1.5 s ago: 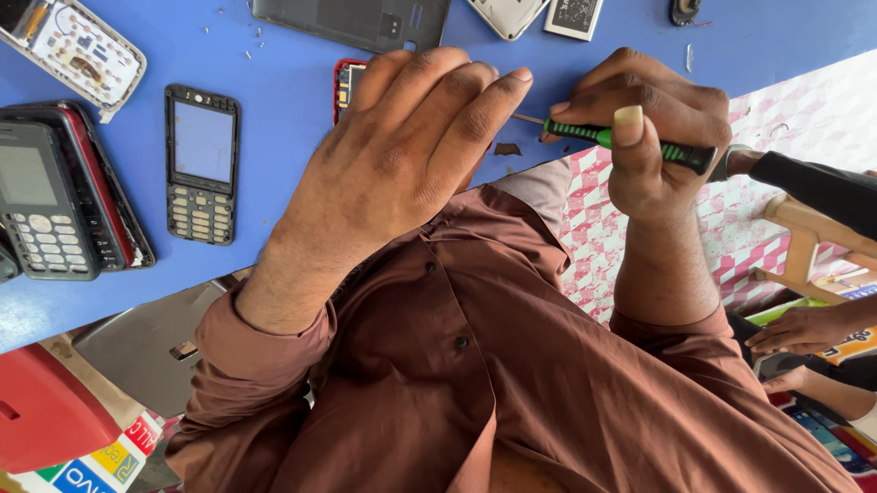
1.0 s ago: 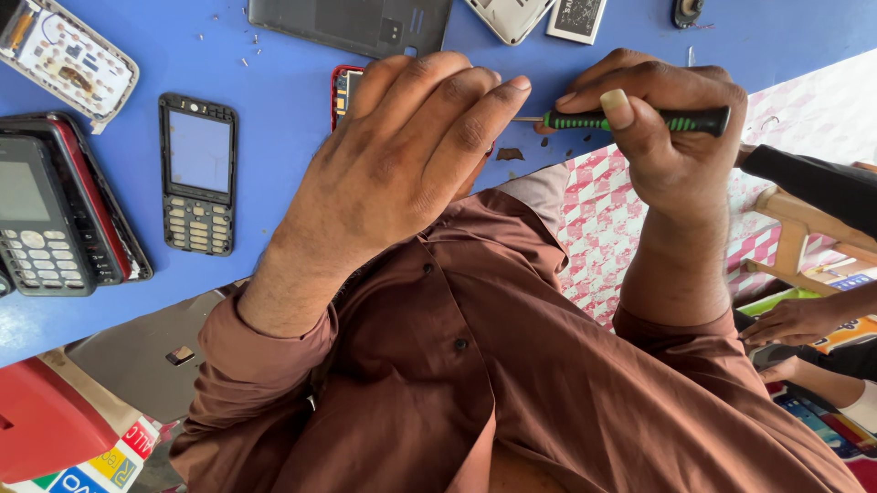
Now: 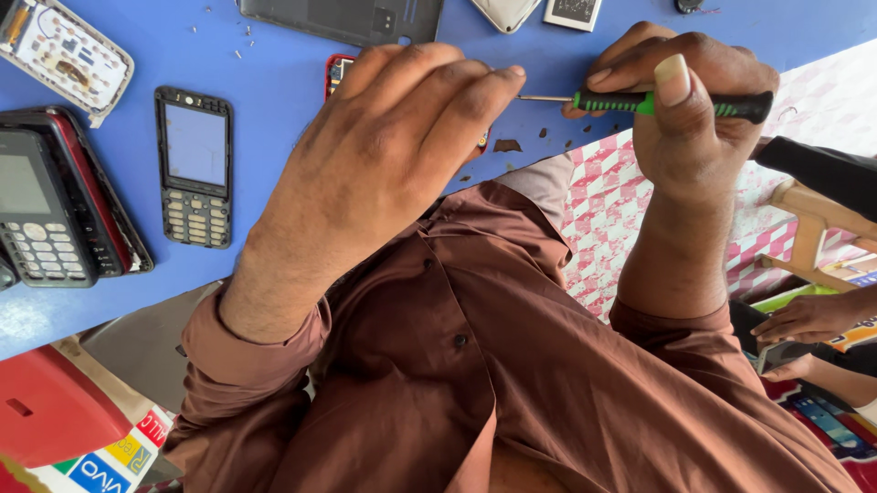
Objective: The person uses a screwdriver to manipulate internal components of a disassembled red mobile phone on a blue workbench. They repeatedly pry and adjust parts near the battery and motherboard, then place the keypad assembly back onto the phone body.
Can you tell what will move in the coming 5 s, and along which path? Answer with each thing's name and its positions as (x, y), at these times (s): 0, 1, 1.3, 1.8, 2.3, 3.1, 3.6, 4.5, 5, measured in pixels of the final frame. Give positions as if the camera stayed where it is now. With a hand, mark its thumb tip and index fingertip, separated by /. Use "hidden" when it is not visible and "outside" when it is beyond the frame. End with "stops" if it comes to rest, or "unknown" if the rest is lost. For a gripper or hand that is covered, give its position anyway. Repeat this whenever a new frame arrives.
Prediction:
green and black screwdriver: (644, 103) (649, 91) (641, 80) (640, 58) (634, 43) (593, 24) (556, 23) outside outside
red phone housing: (406, 99) (424, 94) (424, 98) (424, 98) (425, 97) (417, 103) (364, 127) (344, 104) (318, 95)
phone circuit board with screen and keypad contacts: (410, 100) (424, 100) (428, 99) (429, 99) (429, 99) (422, 102) (406, 110) (404, 105) (394, 98)
left hand: (477, 127)/(503, 77) (488, 134)/(511, 95) (488, 127)/(517, 88) (491, 125)/(522, 89) (487, 126)/(532, 86) (453, 127)/(493, 75) (349, 176)/(253, 62) (307, 134)/(226, 47) (301, 147)/(206, 37)
right hand: (677, 81)/(620, 90) (687, 77)/(625, 72) (678, 88)/(627, 54) (661, 119)/(636, 26) (578, 128)/(588, 72) (498, 101)/(549, 83) (463, 105)/(506, 72) (467, 84)/(506, 57) (450, 85)/(490, 61)

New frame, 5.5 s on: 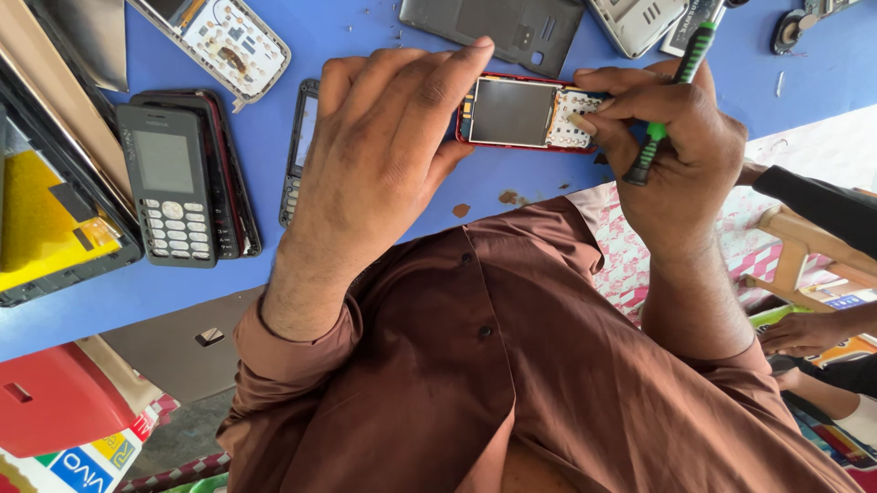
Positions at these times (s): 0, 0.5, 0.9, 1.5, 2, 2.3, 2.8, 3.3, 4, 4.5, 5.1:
green and black screwdriver: (692, 58) (675, 69) (700, 86) (790, 103) (766, 97) (747, 87) (738, 88) (736, 82) (738, 87) (740, 88) (738, 95)
red phone housing: (532, 112) (536, 110) (537, 115) (587, 110) (602, 115) (602, 117) (607, 122) (608, 116) (598, 117) stops
phone circuit board with screen and keypad contacts: (534, 114) (537, 112) (538, 115) (589, 110) (606, 115) stops
left hand: (472, 148)/(482, 50) (461, 134)/(491, 106) (475, 144)/(498, 106) (606, 150)/(623, 130) (615, 147)/(623, 138) (619, 146)/(632, 131) (630, 146)/(658, 127) (639, 148)/(653, 124) (626, 151)/(620, 143) (633, 148)/(649, 123) (638, 143)/(659, 111)
right hand: (576, 114)/(615, 116) (559, 136)/(596, 111) (592, 145)/(626, 118) (722, 144)/(720, 130) (662, 137)/(702, 118) (636, 181)/(685, 117) (627, 162)/(687, 134) (636, 163)/(695, 134) (632, 169)/(693, 142) (625, 178)/(696, 142) (615, 165)/(686, 153)

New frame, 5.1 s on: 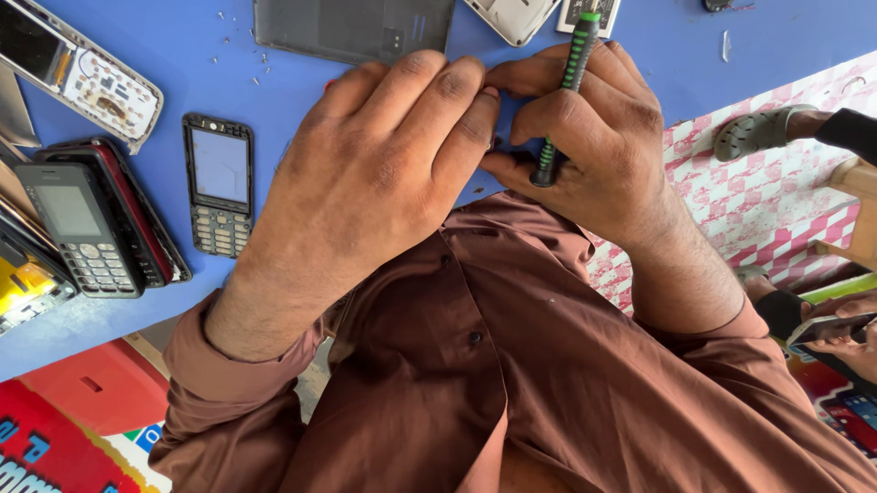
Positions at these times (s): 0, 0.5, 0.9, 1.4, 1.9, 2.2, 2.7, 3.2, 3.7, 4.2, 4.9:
green and black screwdriver: (580, 55) (582, 56) (577, 60) (576, 60) (571, 58) (559, 57) (479, 61) (486, 60) (502, 74) (513, 73) (489, 83)
red phone housing: (412, 116) (412, 114) (406, 113) (404, 114) (403, 120) (394, 130) (360, 136) (353, 135) (355, 133) (366, 131) (357, 134)
phone circuit board with screen and keypad contacts: (415, 116) (415, 114) (408, 113) (409, 115) (405, 120) (396, 131) (360, 138) (354, 135) (357, 134) (367, 131) (359, 134)
left hand: (465, 134)/(469, 96) (443, 145)/(418, 160) (450, 139)/(434, 144) (444, 140)/(421, 151) (442, 158)/(435, 138) (395, 197)/(350, 99) (348, 186)/(269, 88) (338, 177)/(274, 88) (334, 169)/(275, 108) (341, 169)/(288, 105) (331, 178)/(274, 99)
right hand: (466, 158)/(532, 134) (462, 163)/(534, 133) (471, 148)/(531, 135) (467, 161)/(529, 136) (458, 161)/(517, 128) (455, 170)/(491, 113) (393, 171)/(416, 122) (405, 155)/(427, 124) (406, 160)/(430, 132) (426, 148)/(434, 136) (410, 180)/(423, 142)

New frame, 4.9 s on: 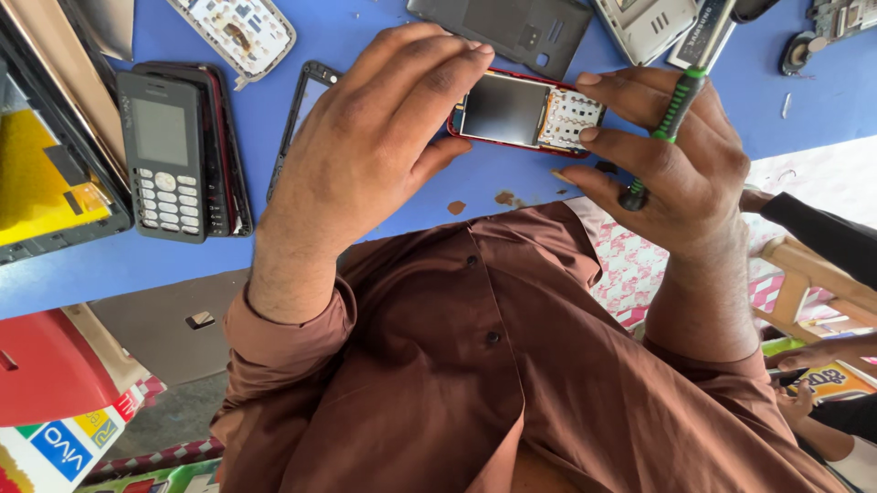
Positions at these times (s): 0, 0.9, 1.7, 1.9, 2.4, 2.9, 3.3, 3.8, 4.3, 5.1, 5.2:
green and black screwdriver: (685, 96) (673, 99) (655, 94) (656, 92) (672, 91) (657, 91) (660, 102) (625, 101) (618, 100) (636, 102) (603, 98)
red phone housing: (526, 112) (535, 109) (532, 110) (532, 111) (533, 111) (530, 114) (524, 112) (527, 112) (528, 109) (515, 128) (511, 131)
phone circuit board with screen and keypad contacts: (528, 112) (535, 110) (532, 110) (532, 111) (533, 111) (530, 114) (526, 112) (529, 113) (530, 111) (516, 128) (513, 131)
left hand: (462, 150)/(480, 57) (477, 131)/(508, 102) (480, 136)/(502, 105) (477, 141)/(499, 108) (480, 142)/(499, 107) (476, 136)/(491, 110) (453, 159)/(451, 86) (455, 147)/(454, 101) (455, 105)/(444, 103) (448, 159)/(444, 63) (450, 159)/(438, 57)
right hand: (548, 169)/(598, 134) (613, 137)/(607, 136) (601, 134)/(604, 139) (605, 135)/(603, 139) (622, 134)/(604, 123) (605, 132)/(579, 124) (622, 146)/(577, 128) (568, 138)/(552, 132) (560, 135)/(555, 129) (595, 158)/(547, 137) (564, 146)/(520, 136)

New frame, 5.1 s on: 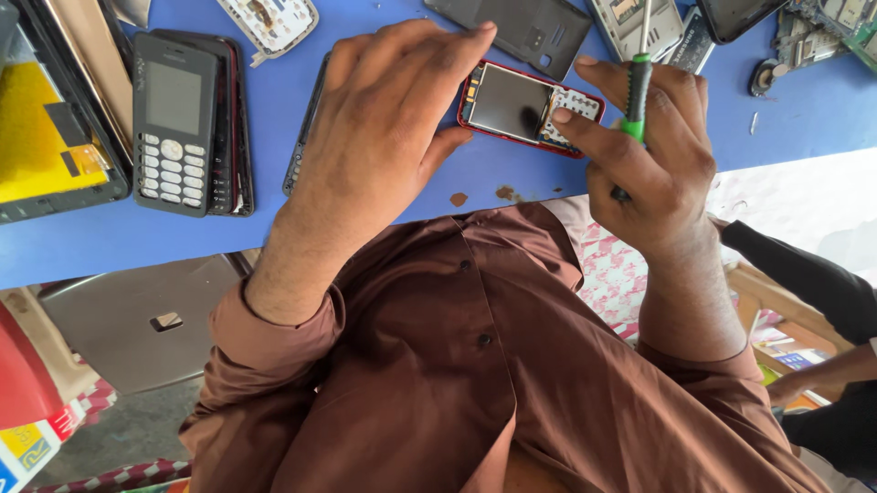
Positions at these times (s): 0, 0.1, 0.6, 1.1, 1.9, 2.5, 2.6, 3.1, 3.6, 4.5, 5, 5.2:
green and black screwdriver: (639, 89) (612, 83) (528, 54) (527, 55) (521, 60) (703, 92) (669, 103) (644, 108) (640, 103) (664, 102) (642, 99) (636, 104)
left hand: (463, 139)/(477, 36) (466, 138)/(474, 27) (466, 122)/outside (466, 122)/outside (476, 124)/(461, 11) (473, 132)/(502, 51) (474, 131)/(508, 68) (478, 137)/(504, 74) (475, 137)/(498, 71) (479, 139)/(501, 78) stops
right hand: (598, 144)/(560, 117) (572, 130)/(536, 113) (506, 115)/(477, 94) (488, 99)/(473, 87) (476, 103)/(470, 85) (655, 134)/(627, 104) (634, 139)/(604, 114) (593, 139)/(591, 128) (605, 141)/(587, 125) (613, 146)/(605, 121) (585, 147)/(590, 137) (589, 149)/(588, 140)

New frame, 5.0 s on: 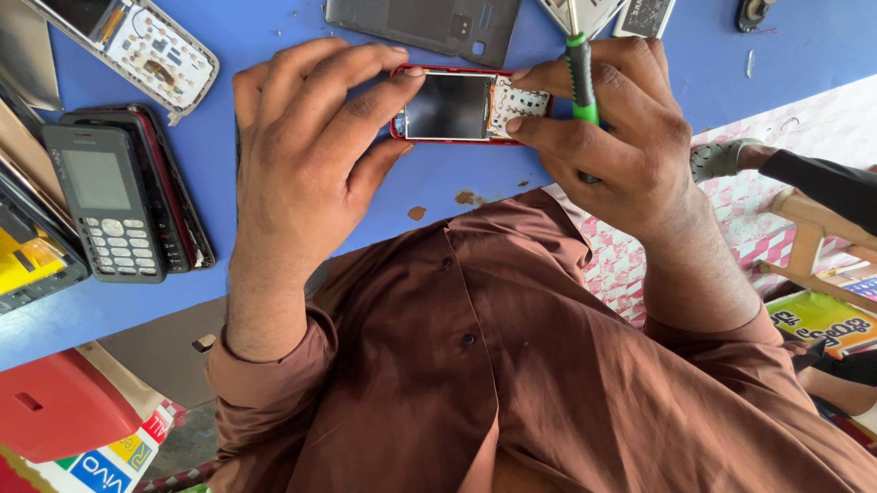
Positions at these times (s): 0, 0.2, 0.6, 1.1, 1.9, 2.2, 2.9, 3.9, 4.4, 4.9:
green and black screwdriver: (580, 71) (576, 77) (594, 75) (556, 89) (552, 85) (571, 68) (601, 43) (598, 48) (583, 51) (580, 61)
left hand: (411, 151)/(407, 83) (410, 151)/(410, 89) (405, 144)/(413, 91) (402, 148)/(412, 92) (403, 136)/(411, 80) (401, 139)/(406, 74) (406, 143)/(406, 75) (409, 161)/(382, 67) (411, 156)/(382, 120) (387, 133)/(383, 131)
right hand: (531, 134)/(525, 129) (537, 135)/(526, 130) (544, 130)/(527, 126) (501, 174)/(502, 122) (502, 167)/(497, 123) (512, 168)/(515, 121) (527, 120)/(531, 105) (503, 146)/(516, 106) (494, 151)/(508, 105) (491, 169)/(515, 113)

